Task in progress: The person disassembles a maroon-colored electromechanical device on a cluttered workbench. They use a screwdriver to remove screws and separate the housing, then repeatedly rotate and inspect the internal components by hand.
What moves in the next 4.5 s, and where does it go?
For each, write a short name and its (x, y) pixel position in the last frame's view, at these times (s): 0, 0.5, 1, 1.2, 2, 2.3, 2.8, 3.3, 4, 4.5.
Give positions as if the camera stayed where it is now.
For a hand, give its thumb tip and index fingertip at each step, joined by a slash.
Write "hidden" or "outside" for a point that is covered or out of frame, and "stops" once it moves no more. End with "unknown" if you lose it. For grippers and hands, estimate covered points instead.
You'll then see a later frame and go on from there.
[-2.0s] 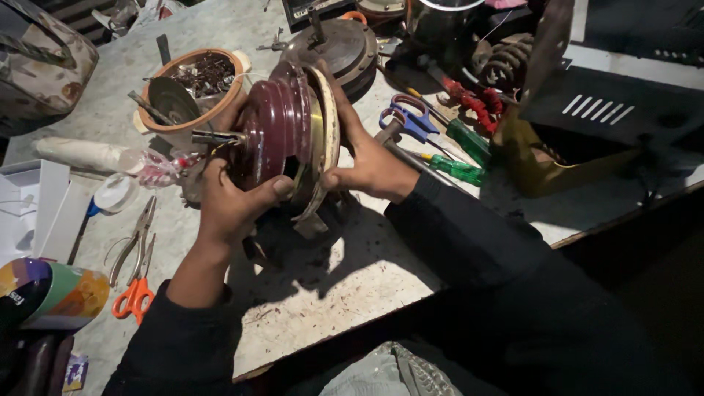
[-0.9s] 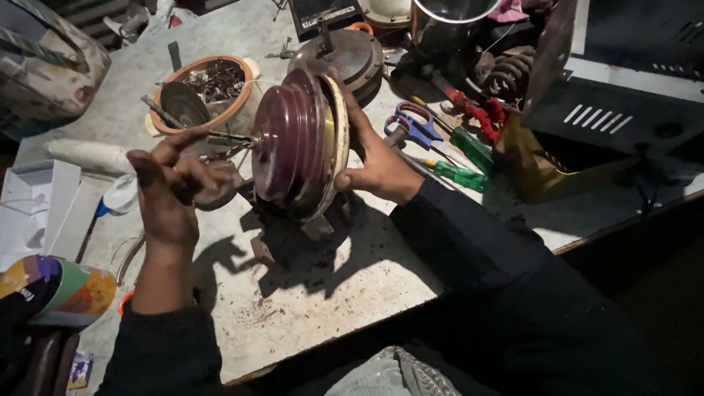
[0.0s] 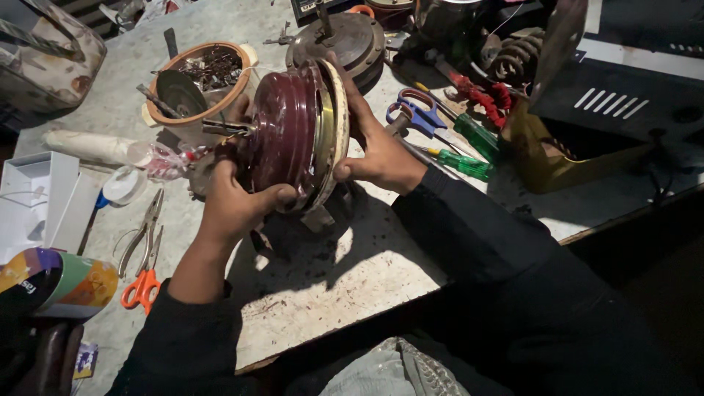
maroon fan motor with cream rim: (295, 137) (295, 137) (296, 139) (295, 140) (274, 135) (301, 125) (287, 126) (261, 132) (275, 132) (281, 131)
left hand: (292, 194)/(246, 103) (247, 151)/(243, 121) (289, 185)/(257, 91) (289, 174)/(256, 86) (256, 159)/(213, 111) (269, 181)/(204, 119) (285, 199)/(209, 85) (290, 198)/(205, 88) (300, 193)/(218, 83) (300, 201)/(249, 98)
right hand: (346, 180)/(338, 63) (338, 182)/(340, 66) (332, 188)/(337, 70) (325, 188)/(339, 71) (297, 206)/(306, 73) (335, 133)/(335, 47) (311, 202)/(323, 58) (307, 209)/(284, 108) (324, 157)/(320, 83) (338, 143)/(323, 79)

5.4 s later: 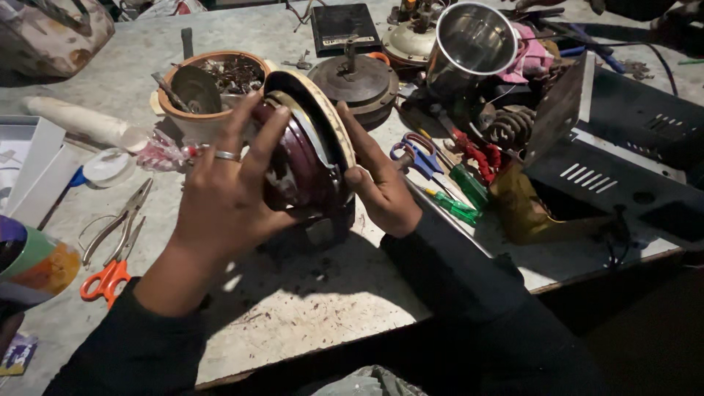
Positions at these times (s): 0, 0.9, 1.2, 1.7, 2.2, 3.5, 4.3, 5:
maroon fan motor with cream rim: (305, 148) (314, 131) (315, 129) (304, 134) (304, 135) (280, 148) (284, 164) (287, 147)
left hand: (317, 212)/(276, 111) (310, 205)/(321, 133) (328, 199)/(310, 122) (318, 199)/(261, 82) (313, 200)/(271, 89) (257, 217)/(244, 226) (278, 232)/(265, 236) (280, 203)/(275, 223)
right hand: (351, 172)/(343, 108) (366, 136)/(358, 88) (371, 131)/(367, 88) (351, 151)/(350, 97) (342, 173)/(354, 100) (333, 173)/(328, 130) (335, 168)/(327, 132) (348, 156)/(328, 134)

